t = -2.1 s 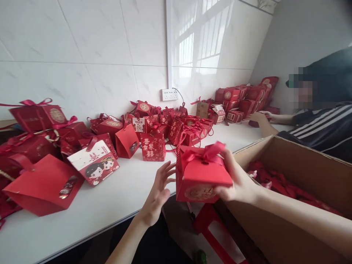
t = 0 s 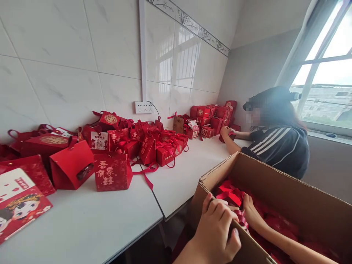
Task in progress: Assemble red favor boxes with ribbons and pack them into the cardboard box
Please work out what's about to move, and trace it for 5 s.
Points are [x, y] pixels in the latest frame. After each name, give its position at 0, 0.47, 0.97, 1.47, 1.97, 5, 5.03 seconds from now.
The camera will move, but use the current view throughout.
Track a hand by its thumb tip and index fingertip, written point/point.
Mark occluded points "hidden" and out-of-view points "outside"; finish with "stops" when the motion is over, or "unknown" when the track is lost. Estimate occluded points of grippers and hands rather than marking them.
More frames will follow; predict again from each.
red favor box with ribbon bow and gold emblem: [230, 195] [232, 189] [228, 189] [226, 188] [226, 188] [230, 181] [229, 181]
left hand: [234, 232]/[238, 220] [234, 231]/[237, 219] [230, 226]/[238, 218] [230, 225]/[238, 219] [230, 224]/[237, 217] [227, 205]/[224, 201] [227, 205]/[224, 201]
right hand: [231, 201]/[236, 193] [235, 191]/[241, 188] [229, 196]/[235, 186] [229, 195]/[236, 187] [228, 196]/[234, 188] [229, 191]/[239, 181] [229, 191]/[239, 180]

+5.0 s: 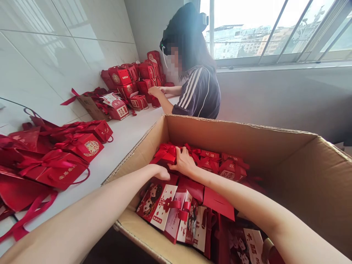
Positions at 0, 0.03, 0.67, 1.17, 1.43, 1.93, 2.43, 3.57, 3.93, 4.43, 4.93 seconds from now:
red favor box with ribbon bow and gold emblem: [166, 155] [165, 155] [169, 156] [167, 157] [165, 157] [166, 157] [168, 158] [170, 151] [158, 159] stops
red favor box with ribbon bow and cord handle: [58, 169] [58, 169] [58, 169] [58, 169] [58, 169] [58, 169] [58, 169] [58, 169] [58, 169] [67, 179] [52, 246]
left hand: [171, 177]/[169, 174] [171, 177]/[169, 174] [169, 177]/[167, 173] [169, 180]/[167, 175] [168, 181]/[167, 175] [166, 181]/[180, 181] [173, 184]/[182, 184] [87, 223]/[98, 206] outside/[37, 263] outside/[25, 257] outside/[17, 239]
right hand: [168, 165]/[175, 148] [169, 165]/[175, 148] [171, 166]/[176, 152] [170, 168]/[173, 152] [169, 169]/[170, 152] [169, 168]/[172, 150] [170, 169]/[172, 152] [175, 152]/[180, 138] [56, 183]/[67, 163] [51, 184]/[70, 155] [36, 256]/[57, 199]

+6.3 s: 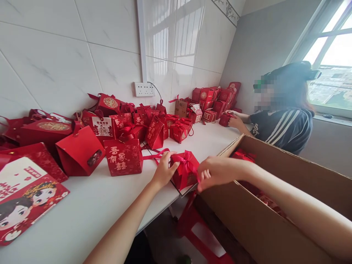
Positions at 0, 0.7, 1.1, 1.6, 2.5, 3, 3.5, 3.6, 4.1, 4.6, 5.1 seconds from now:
red favor box with ribbon bow and cord handle: [185, 170] [185, 172] [186, 170] [187, 173] [191, 169] [191, 167] [191, 169] [190, 168] [190, 170] [204, 168] [348, 187]
left hand: [178, 160]/[177, 153] [177, 159]/[171, 166] [174, 152]/[170, 158] unknown
right hand: [197, 177]/[204, 178] [188, 156]/[200, 161] [188, 154]/[195, 159] [189, 159]/[195, 163] [189, 150]/[192, 155] [197, 157]/[201, 159] [202, 162]/[207, 163] [202, 162]/[208, 163] [201, 172]/[194, 151] [209, 177]/[205, 149] [340, 183]/[299, 182]

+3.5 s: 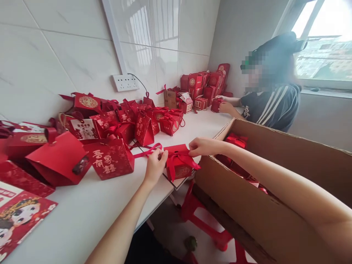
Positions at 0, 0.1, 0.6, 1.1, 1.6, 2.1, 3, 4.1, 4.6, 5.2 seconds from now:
red favor box with ribbon bow and cord handle: [179, 162] [178, 161] [178, 164] [186, 156] [290, 159] [298, 153] [247, 156] hidden [254, 151] [254, 151]
red favor box with ribbon bow and cord handle: [169, 124] [169, 124] [169, 124] [169, 124] [169, 124] [169, 124] [169, 124] [167, 128] [181, 162] [183, 160]
left hand: [167, 150]/[163, 159] [167, 150]/[163, 159] [168, 150]/[165, 160] [148, 149]/[151, 158] [210, 161]/[210, 166] [232, 163]/[232, 172] [236, 167]/[236, 174] [175, 159]/[179, 159] [178, 154]/[166, 141] [186, 164]/[176, 142]
right hand: [192, 153]/[197, 153] [192, 153]/[197, 153] [192, 163]/[184, 142] [197, 168]/[193, 139] [323, 156]/[285, 160] [315, 152]/[281, 152] [254, 156]/[255, 147] [166, 130]/[173, 119] [182, 151]/[186, 138] [189, 149]/[192, 151]

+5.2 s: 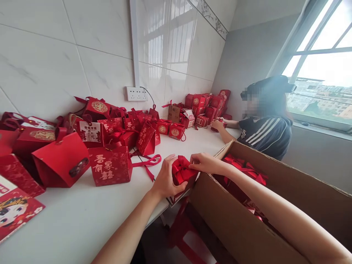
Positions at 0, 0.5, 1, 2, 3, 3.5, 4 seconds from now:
left hand: [185, 180]/[178, 157] [185, 179]/[179, 157] [174, 162]/[168, 165] [172, 162]/[170, 169] [174, 163]/[172, 165] [183, 164]/[183, 165] [182, 164]/[182, 166]
right hand: [190, 165]/[193, 167] [193, 172]/[200, 178] [183, 152]/[188, 155] [191, 162]/[197, 166] [194, 159]/[197, 158] [185, 177]/[181, 180] [180, 169]/[183, 167]

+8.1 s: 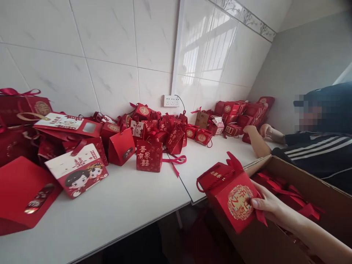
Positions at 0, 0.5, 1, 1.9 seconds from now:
red favor box with ribbon bow and cord handle: [231, 197] [222, 199] [220, 192] outside
right hand: [251, 198]/[228, 173] [240, 209]/[224, 174] [240, 204]/[227, 174] outside

